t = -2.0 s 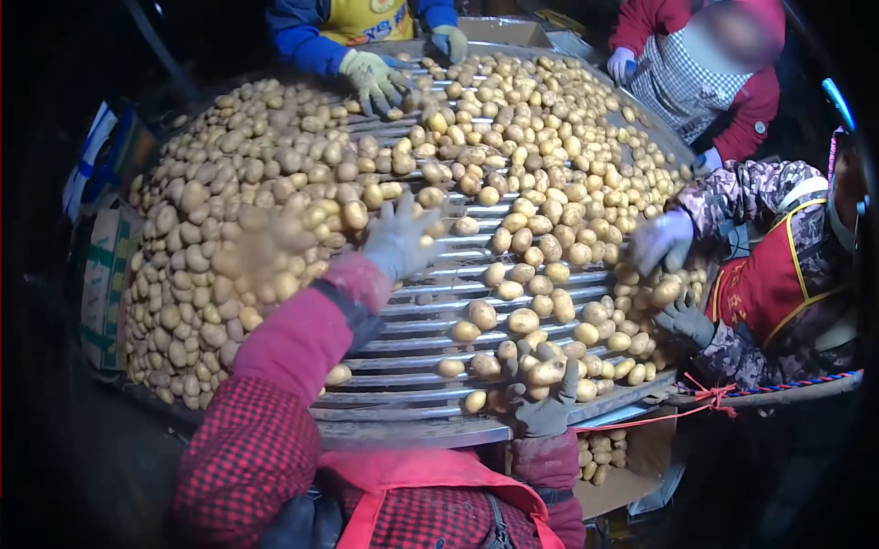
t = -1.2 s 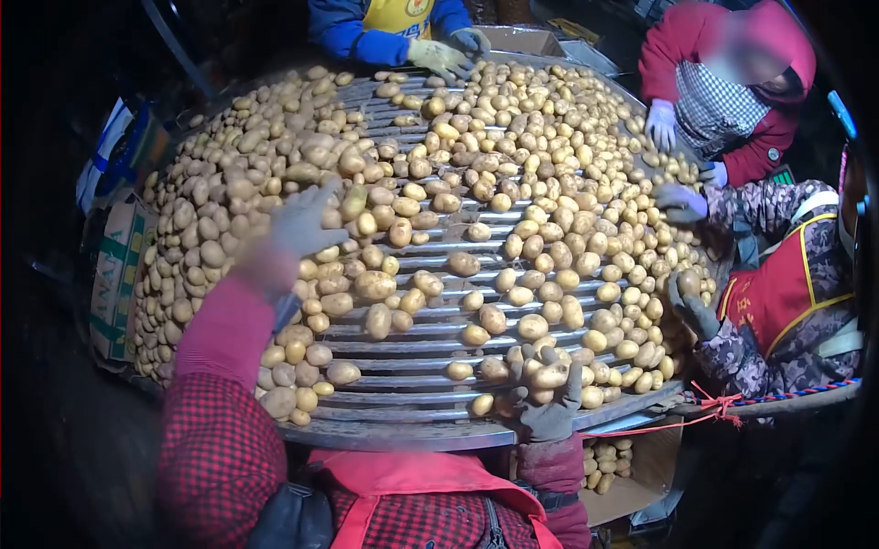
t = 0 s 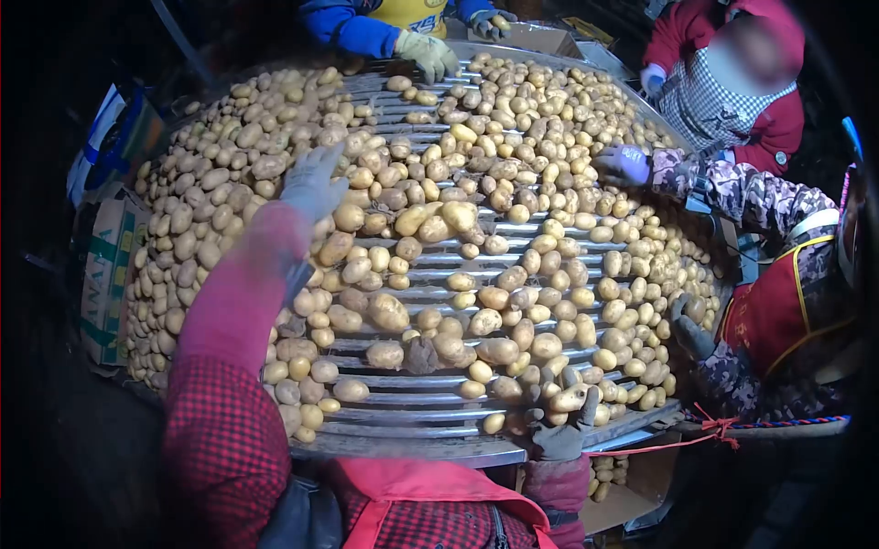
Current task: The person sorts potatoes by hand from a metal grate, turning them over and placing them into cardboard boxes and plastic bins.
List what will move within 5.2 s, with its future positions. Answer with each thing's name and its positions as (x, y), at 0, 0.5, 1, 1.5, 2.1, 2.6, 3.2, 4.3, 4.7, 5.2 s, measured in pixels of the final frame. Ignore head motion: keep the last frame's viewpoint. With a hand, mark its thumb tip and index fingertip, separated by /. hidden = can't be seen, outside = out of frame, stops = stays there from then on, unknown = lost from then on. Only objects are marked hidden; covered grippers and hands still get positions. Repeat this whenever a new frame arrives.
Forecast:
handful of yellow potatoes: (566, 398) (565, 404) (576, 419) (613, 513) outside outside outside hidden hidden hidden
blemished brownish potato: (389, 313) (389, 313) (497, 338) (563, 420) (562, 462) (568, 472) (563, 466) (573, 493) (574, 529) outside
left hand: (346, 174)/(338, 132) (437, 266)/(433, 225) (523, 386)/(527, 339) (579, 465)/(597, 432) (561, 487)/(597, 483) (564, 488)/(598, 485) (562, 480)/(597, 484) (577, 531)/(615, 507) (546, 520)/(578, 514) (548, 516)/(578, 513)
right hand: (542, 407)/(592, 382) (535, 406)/(554, 377) (616, 417)/(584, 385) (638, 519)/(630, 490) outside outside outside (595, 543)/(605, 519) outside/(598, 540) outside

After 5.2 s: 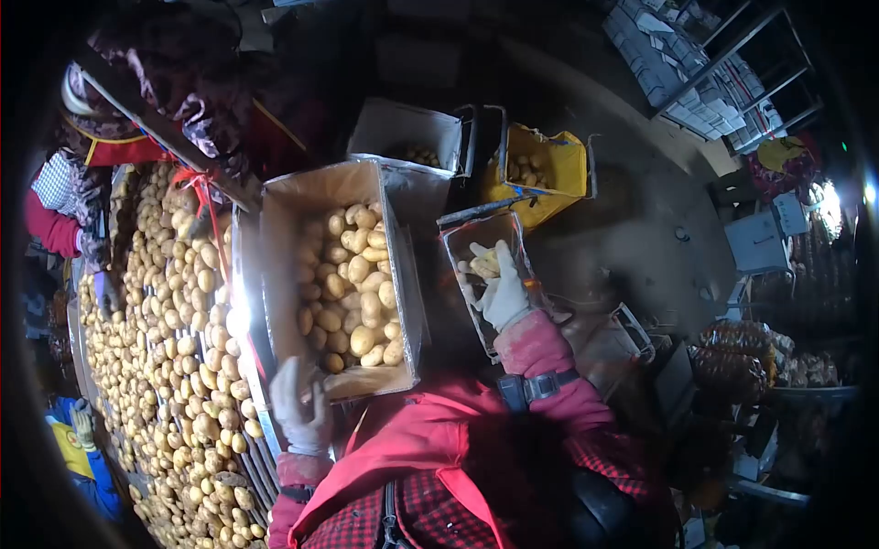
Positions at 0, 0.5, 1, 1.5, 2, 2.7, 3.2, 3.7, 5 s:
blemished brownish potato: (485, 265) (542, 178) hidden hidden hidden hidden hidden hidden hidden
dark grey-brown clod: hidden hidden (205, 487) (208, 462) (212, 433) (364, 343) hidden hidden hidden
left hand: (312, 385)/(293, 360) (280, 378)/(247, 356) (260, 408)/(228, 389) (237, 474)/(201, 465) (190, 445)/(157, 427) (179, 404)/(167, 398) (180, 405)/(164, 395) (207, 448)/(175, 433) (188, 443)/(182, 432)
right hand: (502, 243)/(474, 247) (540, 185)/(530, 184) (218, 341)/(217, 326) (217, 412)/(207, 398) (195, 407)/(196, 404) (372, 324)/(362, 308) (584, 313)/(584, 304) (197, 423)/(188, 414) (201, 399)/(194, 394)

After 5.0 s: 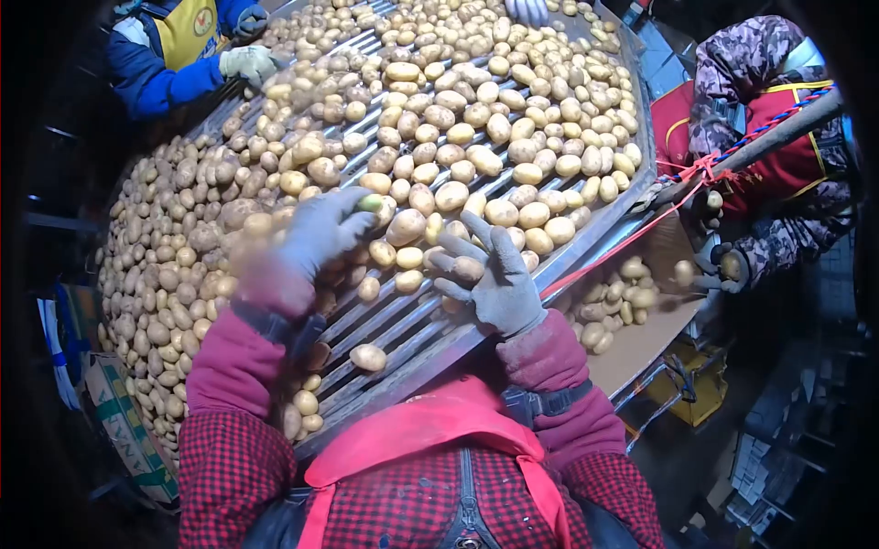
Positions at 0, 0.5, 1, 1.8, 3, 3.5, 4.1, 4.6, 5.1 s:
handful of greenish and blemished potatoes: (463, 269) (489, 268) (464, 294) (440, 269) (443, 271) (433, 267) (428, 260) (427, 266) (428, 271)
left hand: (371, 216)/(372, 195) (442, 228)/(448, 217) (405, 243)/(394, 222) (305, 247)/(305, 222) (281, 197)/(250, 161) (319, 208)/(304, 186) (243, 152)/(238, 151) (294, 164)/(293, 165) (441, 256)/(438, 208)
right hand: (492, 241)/(470, 215) (523, 235)/(478, 222) (484, 260)/(448, 241) (424, 279)/(423, 228) (485, 231)/(437, 224) (467, 234)/(421, 230) (422, 259)/(430, 236) (449, 237)/(422, 230) (430, 305)/(431, 242)

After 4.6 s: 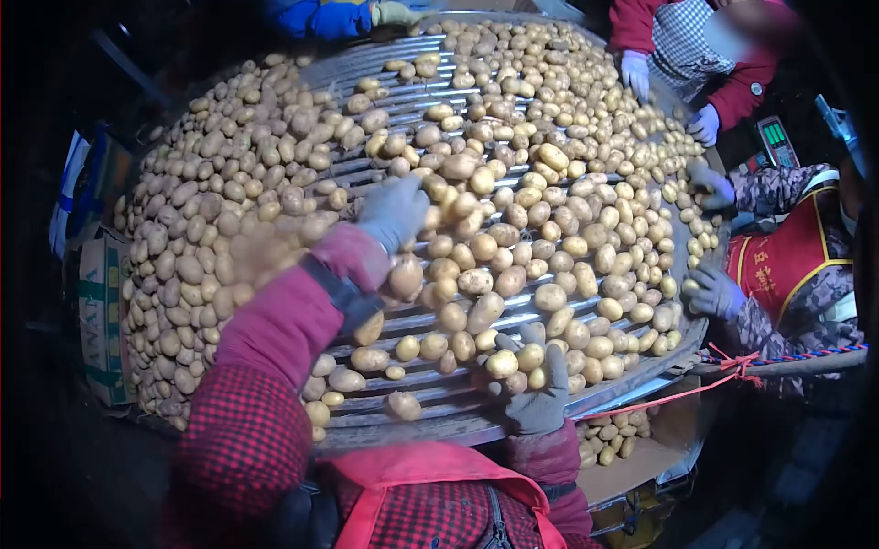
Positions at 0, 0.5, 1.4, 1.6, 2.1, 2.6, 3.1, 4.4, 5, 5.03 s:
handful of greenish and blemished potatoes: (515, 366) (515, 372) (514, 382) (513, 383) (512, 383) (512, 374) (505, 382) (495, 379) (489, 370) (490, 370)
left hand: (423, 193)/(417, 191) (546, 377)/(560, 333) (449, 263)/(454, 224) (386, 211)/(394, 184) (373, 171)/(379, 154) (369, 340)/(362, 306) (463, 352)/(465, 310) (310, 255)/(315, 224) (309, 260)/(309, 241) (309, 261)/(309, 240)
right hand: (548, 354)/(523, 332) (496, 395)/(526, 347) (555, 344)/(518, 322) (555, 347)/(517, 325) (555, 344)/(517, 323) (555, 347)/(517, 324) (544, 359)/(500, 333) (544, 362)/(498, 335) (551, 360)/(506, 334) (551, 360)/(506, 333)

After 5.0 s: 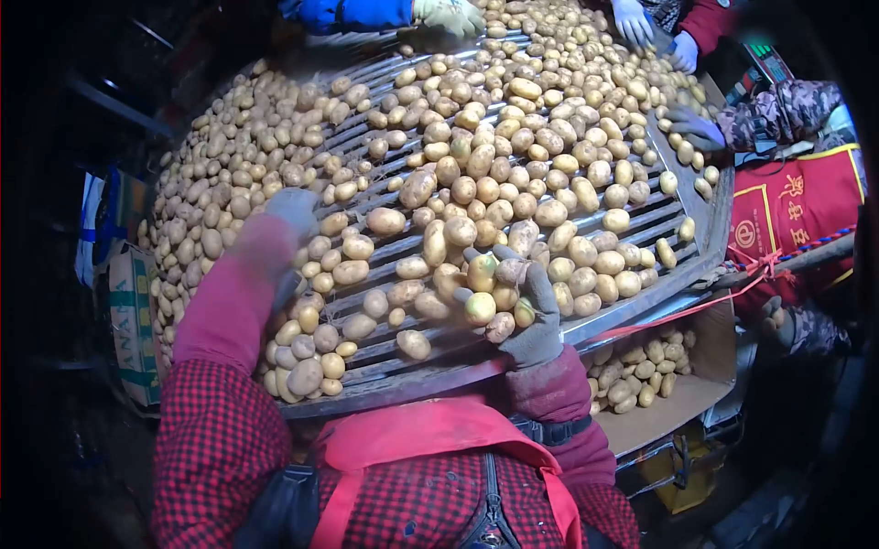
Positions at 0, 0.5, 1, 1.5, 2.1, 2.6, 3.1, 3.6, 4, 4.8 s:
handful of greenish and blemished potatoes: (494, 296) (492, 291) (522, 299) (586, 365) (585, 529) outside hidden hidden hidden hidden
left hand: (313, 223)/(311, 206) (336, 222)/(331, 201) (508, 278)/(508, 219) (597, 406)/(644, 380) outside outside (595, 458)/(628, 444) (369, 208)/(377, 182) (386, 198)/(385, 181) (461, 163)/(467, 141)
right hand: (542, 262)/(493, 244) (547, 260)/(498, 240) (582, 284)/(539, 255) (638, 381)/(625, 348) outside/(602, 548) outside (663, 471)/(662, 437) (544, 315)/(523, 298) (520, 282)/(507, 271) (493, 316)/(502, 274)

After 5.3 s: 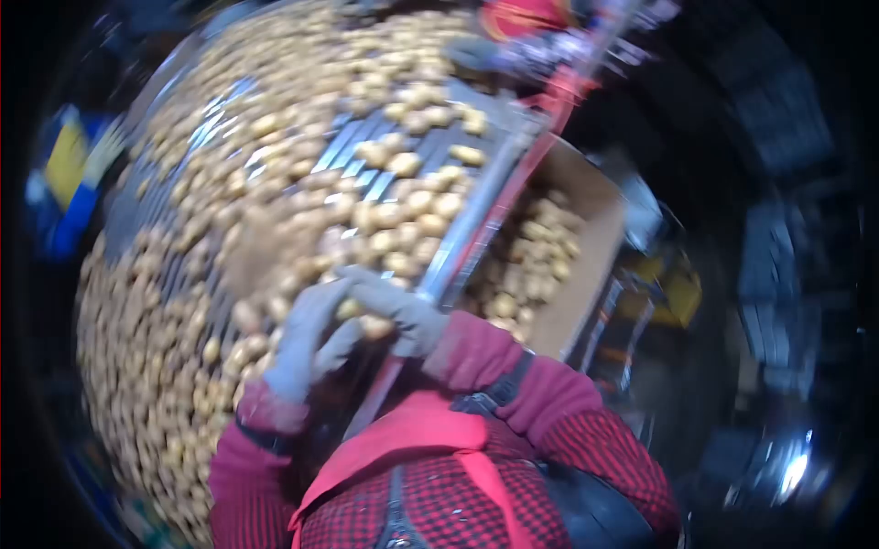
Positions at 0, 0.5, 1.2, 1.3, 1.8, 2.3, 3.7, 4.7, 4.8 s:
oval yellow potato: (374, 324) (626, 321) hidden hidden hidden hidden hidden hidden hidden
left hand: (349, 316)/(343, 279) (352, 286)/(348, 251) (336, 343)/(303, 296) (333, 357)/(300, 310) (299, 228)/(293, 191) (314, 207)/(313, 165) (319, 216)/(317, 199) (367, 280)/(362, 236) (372, 313)/(373, 276)
right hand: (362, 292)/(338, 267) (646, 299)/(634, 286) (494, 232)/(478, 209) (431, 239)/(417, 218) (389, 243)/(380, 223) (387, 242)/(380, 222) (409, 207)/(387, 203) (415, 233)/(400, 207) (418, 249)/(412, 212)

